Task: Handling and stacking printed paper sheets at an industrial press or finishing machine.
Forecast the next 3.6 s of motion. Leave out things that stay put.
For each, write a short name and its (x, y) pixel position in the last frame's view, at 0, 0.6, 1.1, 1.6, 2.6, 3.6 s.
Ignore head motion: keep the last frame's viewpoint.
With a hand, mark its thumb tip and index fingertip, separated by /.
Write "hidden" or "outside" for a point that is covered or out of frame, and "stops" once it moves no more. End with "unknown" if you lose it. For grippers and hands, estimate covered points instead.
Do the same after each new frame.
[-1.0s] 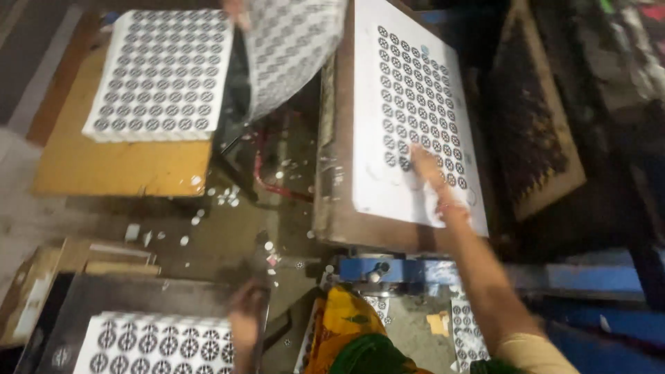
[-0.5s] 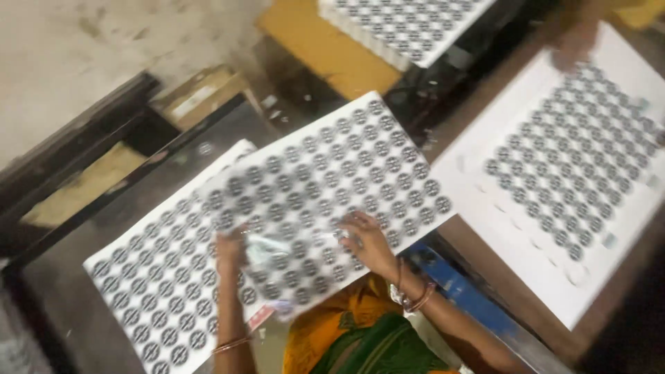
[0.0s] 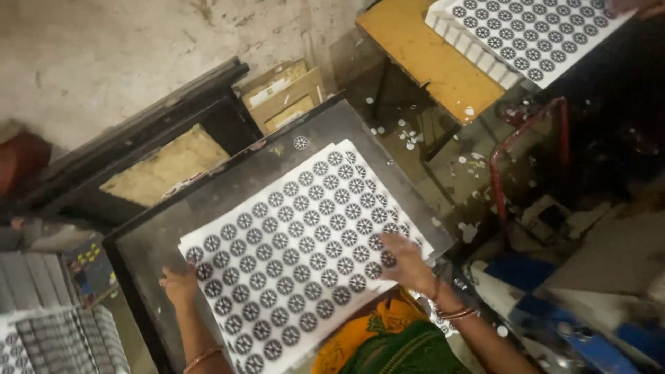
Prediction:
white sheet printed with black wheel circles: (296, 255) (304, 253) (311, 253) (311, 253) hidden hidden
white sheet printed with black wheel circles: hidden hidden hidden outside (302, 255) (367, 211)
left hand: (194, 259)/(168, 264) (205, 228)/(200, 228) (398, 233)/(396, 217) (509, 267)/(505, 249) (200, 248)/(176, 244) (410, 235)/(408, 218)
right hand: (379, 275)/(380, 236) (411, 266)/(417, 229) (664, 320)/(650, 317) (639, 263)/(658, 256) (408, 271)/(408, 221) outside

